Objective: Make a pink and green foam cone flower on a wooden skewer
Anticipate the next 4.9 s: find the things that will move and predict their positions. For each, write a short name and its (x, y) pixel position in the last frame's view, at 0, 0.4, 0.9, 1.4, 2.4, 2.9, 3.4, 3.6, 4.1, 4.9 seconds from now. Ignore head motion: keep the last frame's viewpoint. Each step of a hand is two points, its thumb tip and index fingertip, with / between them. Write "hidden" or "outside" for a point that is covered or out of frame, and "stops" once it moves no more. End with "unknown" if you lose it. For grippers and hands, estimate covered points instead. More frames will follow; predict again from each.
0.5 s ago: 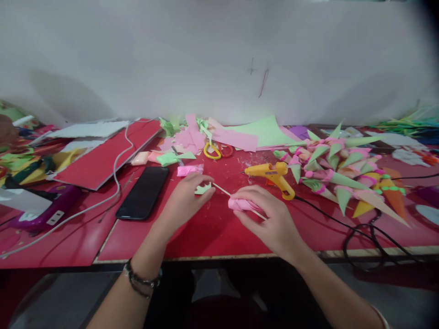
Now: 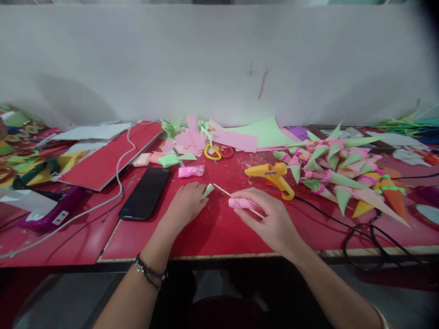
pink foam swirl: (241, 203) (253, 192) (249, 194) (249, 194) (251, 203) (248, 197) (245, 188) (243, 185) (244, 187) (249, 193)
light green foam cone: (207, 191) (224, 191) (230, 195) (229, 195) (234, 203) (232, 204) (233, 200) (231, 199) (231, 197) (236, 205)
left hand: (206, 198)/(206, 194) (221, 199)/(225, 195) (229, 203)/(230, 194) (228, 202)/(229, 194) (235, 205)/(233, 198) (246, 213)/(239, 213) (244, 207)/(244, 205) (239, 205)/(240, 202) (236, 204)/(232, 203) (252, 213)/(246, 198)
right hand: (238, 208)/(231, 200) (247, 197)/(244, 186) (246, 198)/(239, 186) (246, 199)/(243, 186) (247, 205)/(245, 199) (240, 213)/(248, 175) (243, 205)/(238, 187) (246, 201)/(235, 189) (250, 198)/(245, 196) (241, 208)/(254, 169)

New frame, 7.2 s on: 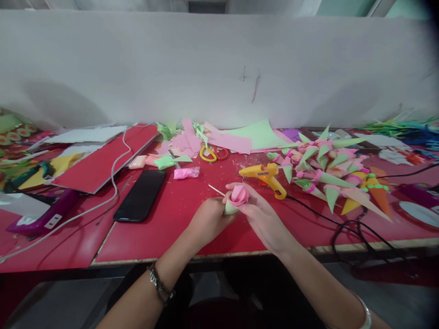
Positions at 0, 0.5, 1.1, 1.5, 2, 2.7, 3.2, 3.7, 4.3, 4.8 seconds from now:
pink foam swirl: (239, 195) (235, 199) (231, 208) (229, 213) (233, 218) (232, 196) (232, 177) (240, 177) (207, 191) (207, 191)
light green foam cone: (230, 208) (231, 212) hidden hidden hidden (231, 210) (230, 196) (233, 191) (217, 202) (220, 207)
left hand: (234, 213)/(232, 219) (235, 215)/(234, 220) (233, 219)/(234, 223) (229, 216)/(232, 219) (224, 214)/(234, 214) (235, 217)/(232, 221) (236, 217)/(234, 225) (216, 209)/(209, 208) (193, 180)/(191, 181) (196, 178)/(194, 174)
right hand: (235, 204)/(231, 193) (238, 204)/(228, 192) (227, 222)/(219, 196) (222, 230)/(218, 199) (224, 229)/(214, 204) (226, 214)/(219, 205) (227, 206)/(221, 206) (223, 201)/(227, 210) (224, 204)/(231, 217) (229, 197)/(233, 211)

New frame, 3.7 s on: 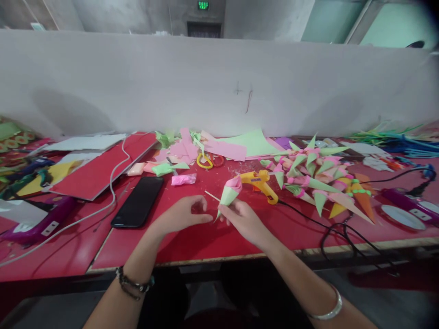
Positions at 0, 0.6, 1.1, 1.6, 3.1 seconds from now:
pink foam swirl: (235, 184) (204, 197) (203, 197) (203, 197) hidden
light green foam cone: (227, 196) (213, 207) (215, 212) (215, 212) hidden
plastic packet of pink clay: (184, 180) (188, 181) (187, 181) (185, 194) (218, 219)
left hand: (212, 214)/(205, 213) (190, 187)/(189, 187) (194, 185)/(191, 181) (190, 198)/(188, 194) (224, 224)/(233, 190)
right hand: (219, 206)/(222, 215) (219, 209)/(227, 222) (224, 202)/(229, 217) (221, 208)/(227, 222) (215, 220)/(209, 221)

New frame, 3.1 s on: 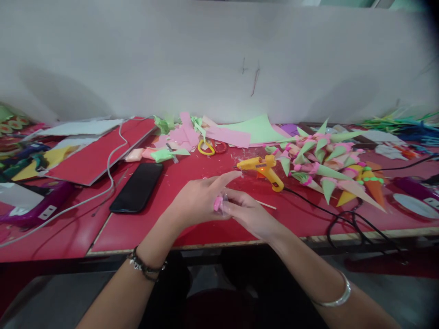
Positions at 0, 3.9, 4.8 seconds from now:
plastic packet of pink clay: (219, 204) (169, 183) (169, 183)
left hand: (226, 210)/(236, 175) (201, 172)/(213, 158) (199, 168)/(219, 154)
right hand: (217, 204)/(210, 206) (188, 229)/(188, 179) (189, 247)/(180, 196)

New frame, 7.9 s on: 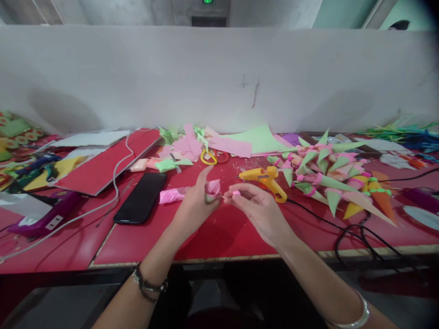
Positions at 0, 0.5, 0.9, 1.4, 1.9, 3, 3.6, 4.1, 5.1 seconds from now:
pink foam swirl: (213, 187) (220, 194) (225, 198) (224, 198) (224, 197) (233, 189) (230, 199) (232, 205) (232, 205)
light green foam cone: (209, 198) (215, 204) (220, 208) (219, 207) (219, 207) (221, 199) (219, 203) stops
plastic packet of pink clay: (173, 195) (173, 195) (173, 195) (173, 195) (173, 195) (173, 195) (173, 195) (182, 193) (214, 211)
small pink clay ball: (236, 194) (244, 188) (238, 190) (233, 192) (232, 193) (242, 183) (237, 197) (239, 205) (239, 205)
left hand: (217, 199)/(213, 169) (221, 203)/(221, 175) (228, 208)/(222, 171) (227, 207)/(224, 172) (230, 206)/(223, 168) (230, 205)/(229, 206) (217, 210)/(215, 198) (192, 198)/(190, 183) (233, 228)/(222, 195)
right hand: (236, 194)/(232, 190) (244, 184)/(242, 188) (238, 191)/(233, 185) (235, 194)/(230, 188) (232, 197)/(228, 187) (244, 189)/(238, 169) (244, 191)/(246, 164) (241, 195)/(233, 184) (220, 215)/(213, 213)

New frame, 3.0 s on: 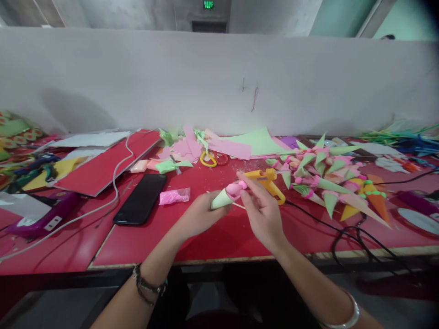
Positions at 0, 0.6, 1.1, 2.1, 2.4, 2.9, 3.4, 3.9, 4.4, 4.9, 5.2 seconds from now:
pink foam swirl: (233, 190) (230, 201) (232, 206) stops
plastic packet of pink clay: (174, 196) (174, 196) (182, 195) (215, 212) (217, 211) (199, 199) (182, 200) stops
small pink clay ball: (242, 185) (237, 199) (239, 206) (239, 206) (239, 206) (239, 206) (239, 206) (239, 206) hidden hidden hidden
small pinch of pink clay: hidden hidden hidden hidden hidden (236, 191) (236, 193) (236, 195) (234, 199) (231, 201) (236, 197)
left hand: (230, 206)/(228, 208) (217, 211)/(215, 199) (192, 199)/(190, 184) (233, 229)/(221, 197) (233, 230)/(219, 199) (214, 207)/(201, 190) (235, 202)/(230, 217) (212, 194)/(221, 185) (209, 199)/(220, 186) (225, 215)/(224, 204) (222, 214)/(222, 209)
right hand: (243, 191)/(238, 171) (244, 193)/(246, 166) (241, 197)/(233, 185) (220, 216)/(213, 214) (221, 221)/(212, 219) (243, 191)/(243, 188) (234, 203)/(224, 200) (242, 192)/(240, 192) (239, 195)/(234, 199) (236, 198)/(231, 200) (238, 197)/(237, 197)

